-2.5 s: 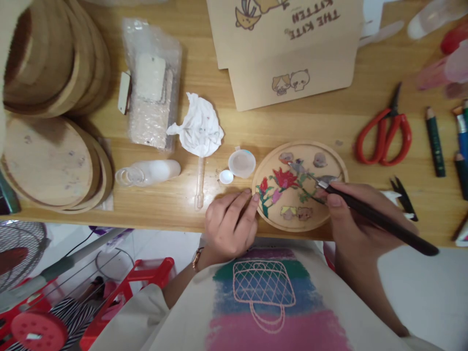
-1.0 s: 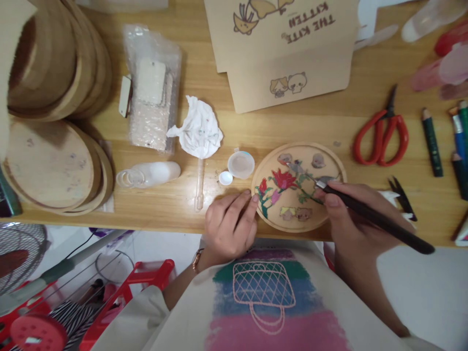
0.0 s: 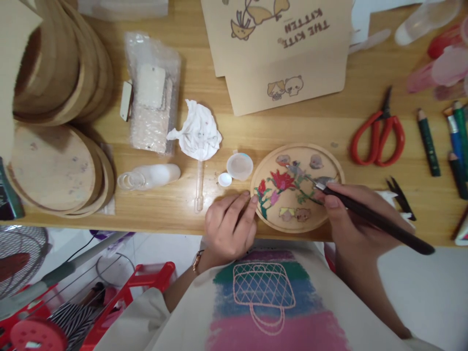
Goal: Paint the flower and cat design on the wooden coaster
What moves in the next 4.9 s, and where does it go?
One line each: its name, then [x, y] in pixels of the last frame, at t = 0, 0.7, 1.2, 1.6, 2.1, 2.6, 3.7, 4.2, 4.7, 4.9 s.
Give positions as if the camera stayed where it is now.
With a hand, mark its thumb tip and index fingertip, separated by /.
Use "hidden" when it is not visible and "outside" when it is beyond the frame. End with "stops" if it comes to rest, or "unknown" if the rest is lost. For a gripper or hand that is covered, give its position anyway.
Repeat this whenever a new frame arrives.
dark-handled palette knife: [366, 214] [363, 212] [362, 211] [365, 213] [367, 213] [366, 212] [367, 211] [400, 220] [420, 235] [406, 232]
right hand: [319, 198]/[331, 185] [318, 195]/[331, 182] [318, 196]/[327, 182] [320, 197]/[329, 184] [322, 197]/[332, 184] [321, 197]/[334, 184] [322, 197]/[329, 185] [351, 200]/[361, 189] [374, 213]/[376, 203] [362, 211]/[366, 203]

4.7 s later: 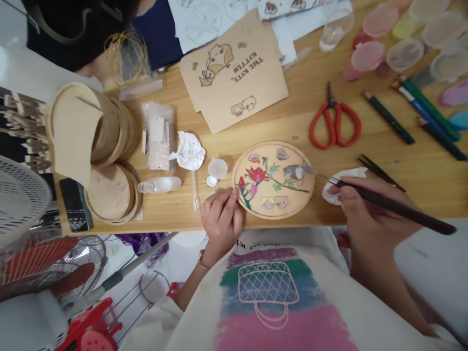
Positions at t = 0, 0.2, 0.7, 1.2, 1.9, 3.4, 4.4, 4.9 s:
dark-handled palette knife: [380, 199] [373, 200] [389, 206] [365, 202] [366, 203] [365, 201] [366, 199] [361, 198]
left hand: [233, 204]/[242, 190] [239, 202]/[241, 190] stops
right hand: [337, 187]/[338, 179] [331, 188]/[333, 181] [340, 193]/[349, 182] [327, 195]/[331, 185] [328, 194]/[332, 182] [328, 192]/[329, 183] [328, 191]/[332, 180] [327, 190]/[332, 178]

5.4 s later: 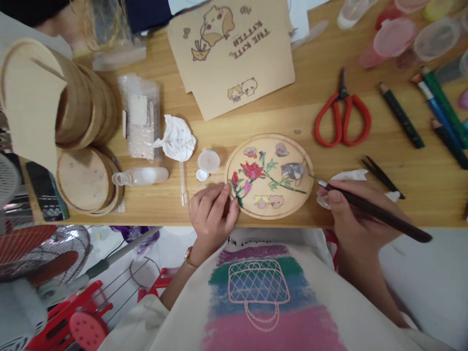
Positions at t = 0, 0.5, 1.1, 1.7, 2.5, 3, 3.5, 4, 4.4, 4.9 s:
dark-handled palette knife: [363, 204] [360, 203] [373, 205] [368, 206] [373, 210] stops

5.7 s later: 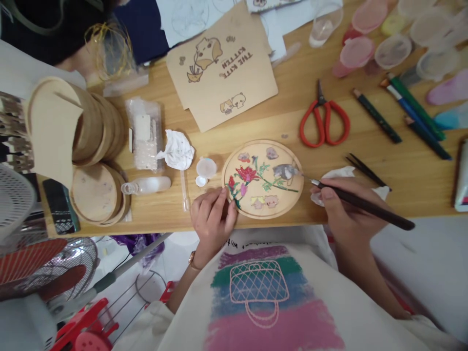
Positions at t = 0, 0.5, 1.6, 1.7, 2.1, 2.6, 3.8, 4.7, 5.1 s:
dark-handled palette knife: [354, 199] [352, 198] [348, 175] [343, 174] [338, 173] [338, 174] [341, 174] stops
right hand: [319, 190]/[321, 181] [318, 189]/[319, 182] [312, 166]/[313, 160] [311, 166]/[310, 161] [306, 168]/[307, 160] [306, 168]/[306, 161] [306, 168]/[307, 161] [308, 166]/[308, 160] [309, 165]/[309, 159]

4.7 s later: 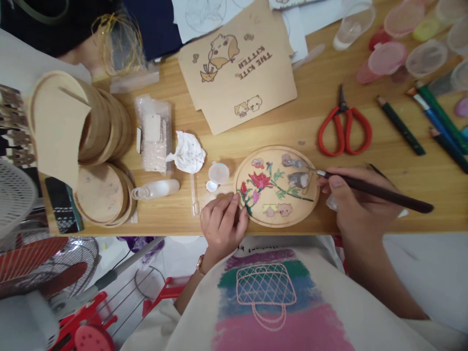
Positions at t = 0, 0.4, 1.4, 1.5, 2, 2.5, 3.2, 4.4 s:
dark-handled palette knife: [364, 187] [367, 187] [369, 187] [369, 187] [362, 185] [360, 184] [366, 186] [395, 195]
right hand: [327, 176]/[327, 170] [328, 176]/[328, 169] [330, 174]/[331, 167] [331, 174]/[331, 166] [325, 175]/[325, 167] [325, 174]/[324, 167] [328, 172]/[329, 169] [349, 177]/[351, 171]

